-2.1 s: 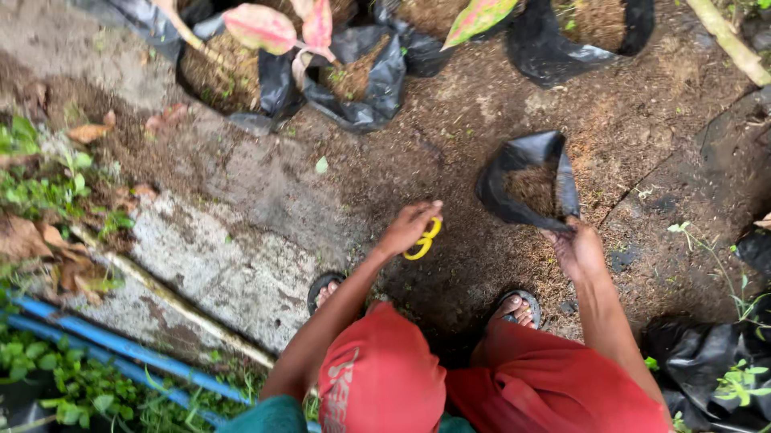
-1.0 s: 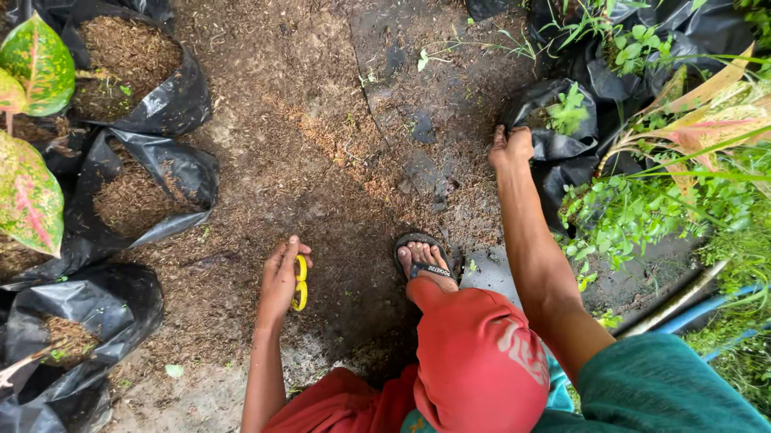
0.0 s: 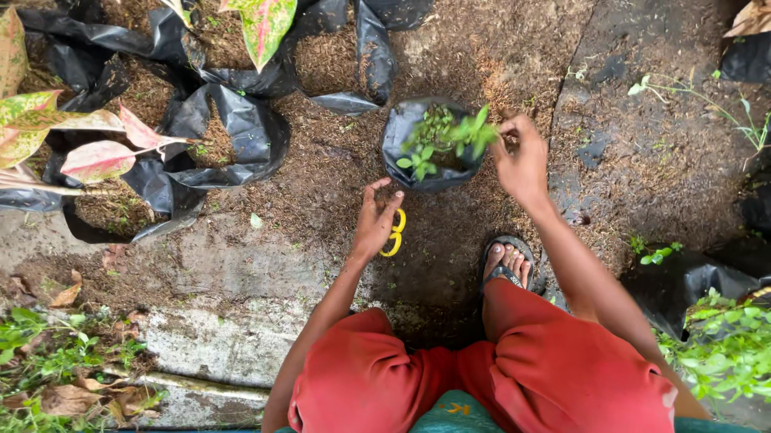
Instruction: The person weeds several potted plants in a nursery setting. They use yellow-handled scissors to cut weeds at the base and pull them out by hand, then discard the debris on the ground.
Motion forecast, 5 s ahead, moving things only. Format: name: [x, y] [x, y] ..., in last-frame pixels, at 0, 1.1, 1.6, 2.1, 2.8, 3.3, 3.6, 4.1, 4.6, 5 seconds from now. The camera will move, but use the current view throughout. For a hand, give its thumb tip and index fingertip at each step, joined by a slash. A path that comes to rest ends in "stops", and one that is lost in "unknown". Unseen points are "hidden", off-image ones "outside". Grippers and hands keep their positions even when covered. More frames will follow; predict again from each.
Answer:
yellow-handled scissors: [393, 232] [407, 221] [404, 221] [402, 224] [402, 222] [403, 221] [371, 254] [275, 273] [397, 228] [452, 224]
small black polybag with folded rim: [434, 144] [422, 153] [418, 152] [425, 150] [425, 150] [471, 120] [435, 145] [232, 213] [226, 226] [226, 226]
small bunch of broad-leaved weeds: [470, 132] [422, 141] [442, 120] [465, 124] hidden hidden hidden hidden hidden hidden
polybag with large variegated plant: [684, 291] [684, 291] [684, 291] [684, 291] [684, 291] [684, 291] [684, 291] [684, 291] [684, 291] [706, 287]
left hand: [401, 194]/[387, 179] [413, 180]/[396, 160] [411, 182]/[395, 154] [402, 188]/[390, 170] [373, 198]/[371, 188] [393, 190]/[396, 183] [358, 225]/[363, 215] [246, 257]/[235, 249] [403, 186]/[406, 176] [477, 175]/[481, 167]
right hand: [493, 138]/[496, 141] [459, 137]/[440, 130] [449, 148]/[440, 141] [469, 150]/[457, 138] [246, 311]/[210, 284] [499, 138]/[494, 140] [494, 156]/[484, 167] [290, 191]/[292, 192] [680, 253]/[639, 254] [674, 294]/[666, 283]

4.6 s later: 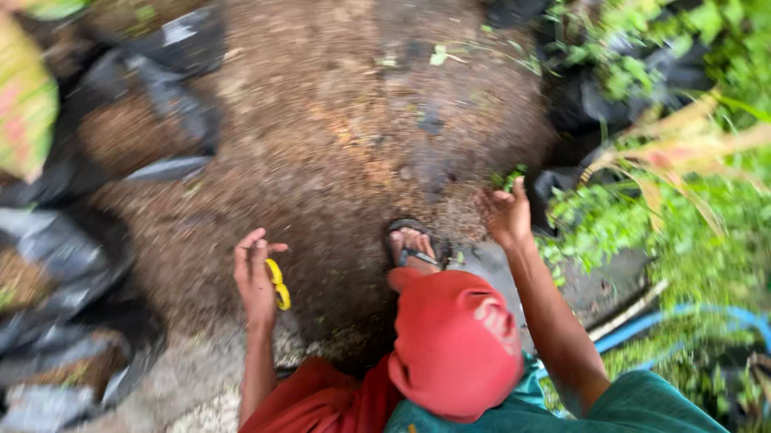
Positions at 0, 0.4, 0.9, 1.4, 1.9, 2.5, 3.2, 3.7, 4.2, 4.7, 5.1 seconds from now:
yellow-handled scissors: [278, 284] [318, 257] [297, 283] [299, 275] [299, 261] [300, 259] [303, 259] [302, 259] [293, 253] [296, 248] [297, 243]
polybag with large variegated plant: [560, 198] [548, 192] [395, 164] [330, 195] [320, 202] [320, 201] [312, 204] [311, 205] [313, 203] [312, 207] [310, 211]
bunch of leafy weeds and long grass blades: hidden [606, 211] [453, 135] [289, 178] [289, 178] [289, 178] [284, 182] [273, 150] [257, 150] [280, 196] [306, 166]
left hand: [261, 244]/[262, 233] [314, 204]/[317, 194] [291, 237]/[293, 225] [287, 233]/[271, 218] [291, 220]/[274, 195] [293, 228]/[274, 202] [295, 222]/[274, 201] [294, 218]/[266, 190] [300, 221]/[264, 180] [306, 216]/[266, 181] [303, 206]/[277, 175]
right hand: [514, 178]/[491, 192] [534, 208]/[525, 202] [442, 210]/[445, 224] [365, 196]/[368, 173] [386, 138]/[389, 119] [384, 146]/[378, 143] [326, 180]/[314, 173] [312, 176]/[299, 159] [290, 187]/[280, 159] [303, 164]/[292, 163] [322, 163]/[310, 164]

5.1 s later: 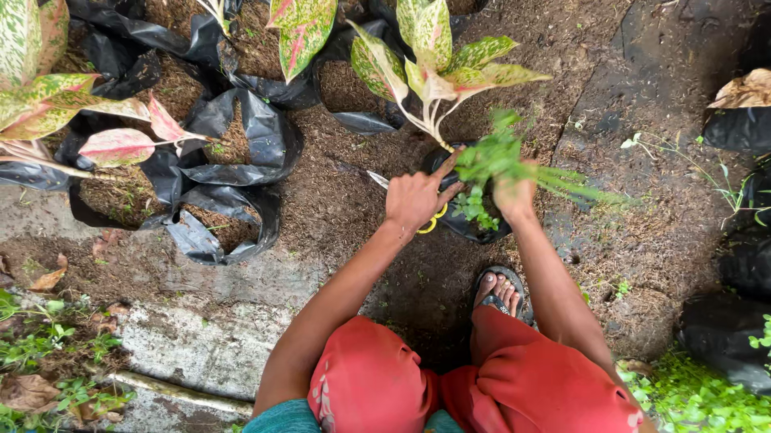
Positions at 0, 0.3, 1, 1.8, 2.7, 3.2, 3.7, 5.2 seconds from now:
yellow-handled scissors: [429, 213] [430, 211] [425, 220] [423, 228] [380, 266] [367, 261] [386, 251] [334, 188]
polybag with large variegated plant: [472, 196] [476, 190] [471, 186] [475, 188] [415, 198] [415, 198] [415, 198] [345, 162]
bunch of leafy weeds and long grass blades: [494, 159] [454, 184] [456, 172] [488, 165] [409, 162] [73, 354] stops
left hand: [456, 188]/[454, 151] [448, 189]/[438, 177] [445, 190]/[431, 163] [442, 194]/[430, 160] [376, 233]/[373, 219] [354, 231]/[357, 222] [387, 217]/[392, 209] [318, 162]/[314, 138]
right hand: [493, 163]/[484, 159] [476, 182]/[466, 177] [465, 210]/[468, 177] [506, 200]/[492, 176] [415, 206]/[404, 198] [127, 300]/[86, 283] [524, 191]/[533, 195] [427, 174]/[422, 174]

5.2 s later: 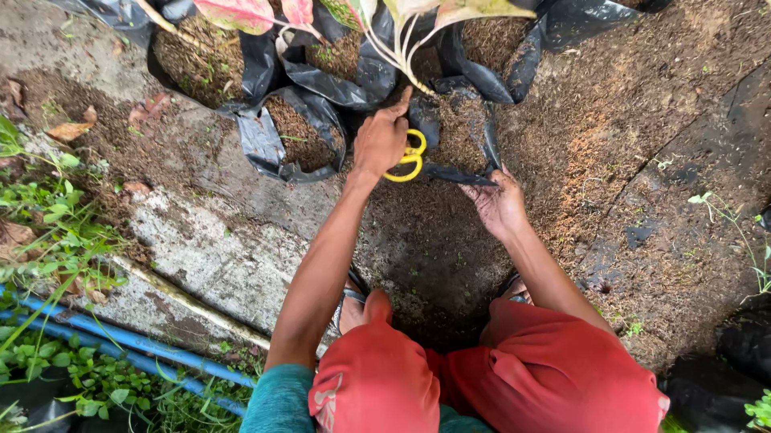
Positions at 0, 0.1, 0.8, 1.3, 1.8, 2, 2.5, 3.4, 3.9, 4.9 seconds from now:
yellow-handled scissors: [406, 155] [403, 172] [436, 213] [465, 249] [494, 251] [484, 246] [488, 243] [517, 247] [522, 265] [520, 256]
polybag with large variegated plant: [455, 135] [457, 134] [489, 150] stops
polybag with small pale-leaved plant: [711, 391] [711, 391] [711, 391] [745, 423] [582, 224] [572, 203] [586, 198] stops
clump of grassy weeds with roots: hidden hidden outside outside [633, 222] [593, 201] [596, 195] [596, 195] [596, 195] [678, 183]
left hand: [402, 122]/[405, 96] [400, 130]/[401, 96] [378, 166]/[381, 155] [519, 217]/[510, 213] [542, 222]/[537, 202] [530, 213]/[516, 179] [527, 210]/[496, 215] [548, 198]/[531, 222] [547, 235]/[542, 227] [546, 222]/[545, 192]
right hand: [495, 174]/[491, 172] [494, 177]/[492, 176] [677, 322]/[656, 319] [726, 424]/[730, 412] [599, 286]/[597, 286] [581, 255]/[580, 245] [602, 236]/[597, 217] [599, 258]/[597, 244] [615, 230]/[618, 227] [646, 183]/[643, 184]

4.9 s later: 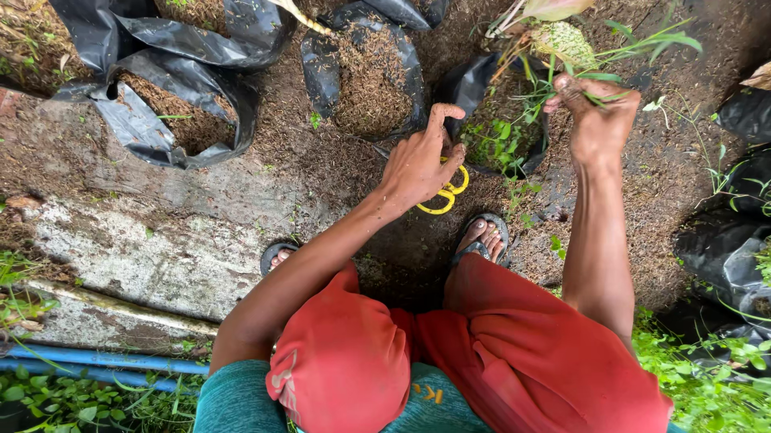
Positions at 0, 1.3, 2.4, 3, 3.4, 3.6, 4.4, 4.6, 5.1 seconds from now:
yellow-handled scissors: [441, 189] [448, 128] [444, 122] [429, 158] [424, 158] [423, 167] [426, 185] [424, 184] [420, 189]
polybag with small pale-leaved plant: [494, 114] [503, 113] [504, 99] stops
clump of grassy weeds with roots: [590, 72] [515, 106] [537, 99] [546, 87] [536, 87] [601, 77] [552, 143] [555, 120] [514, 105]
left hand: [463, 146]/[455, 111] [469, 89]/[493, 69] [476, 88]/[492, 76] [465, 111]/[465, 105] [457, 111]/[455, 106] [457, 117]/[455, 112] [456, 144]/[454, 140] stops
right hand: [563, 79]/[558, 80] [534, 104]/[530, 94] [582, 112]/[565, 110] [579, 108]/[569, 100] [570, 109]/[558, 102] [594, 98]/[589, 89] [577, 150]/[559, 137] [573, 112]/[566, 95] [516, 112]/[499, 103]

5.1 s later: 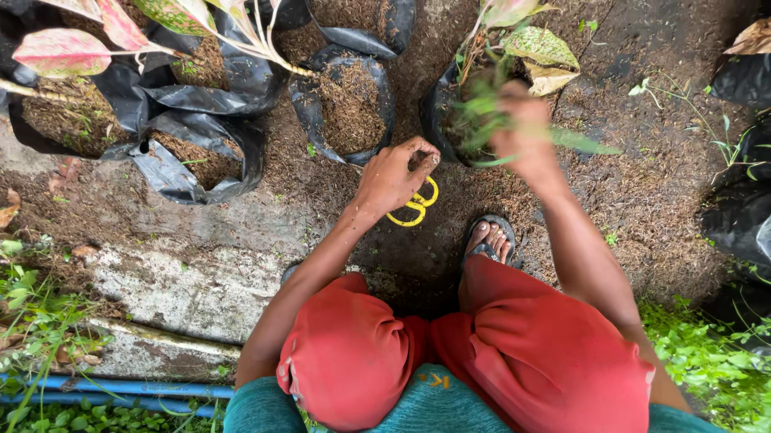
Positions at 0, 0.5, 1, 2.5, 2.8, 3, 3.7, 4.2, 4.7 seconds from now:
yellow-handled scissors: [412, 201] [411, 202] [414, 205] [385, 211] [376, 208] [387, 204] [420, 116] [420, 66] [452, 75]
clump of grassy weeds with roots: [488, 114] [459, 124] [489, 112] [118, 217] hidden hidden hidden hidden hidden
left hand: [434, 159]/[434, 154] [434, 160]/[431, 154] [439, 164]/[438, 160] [395, 173]/[409, 169] [378, 170]/[387, 157] [397, 163]/[410, 160] [442, 67]/[452, 67] [440, 26]/[458, 29] [480, 39]/[477, 50]
right hand: [493, 120]/[476, 115] [484, 140]/[476, 125] [503, 143]/[508, 121] [104, 189]/[62, 179] unknown

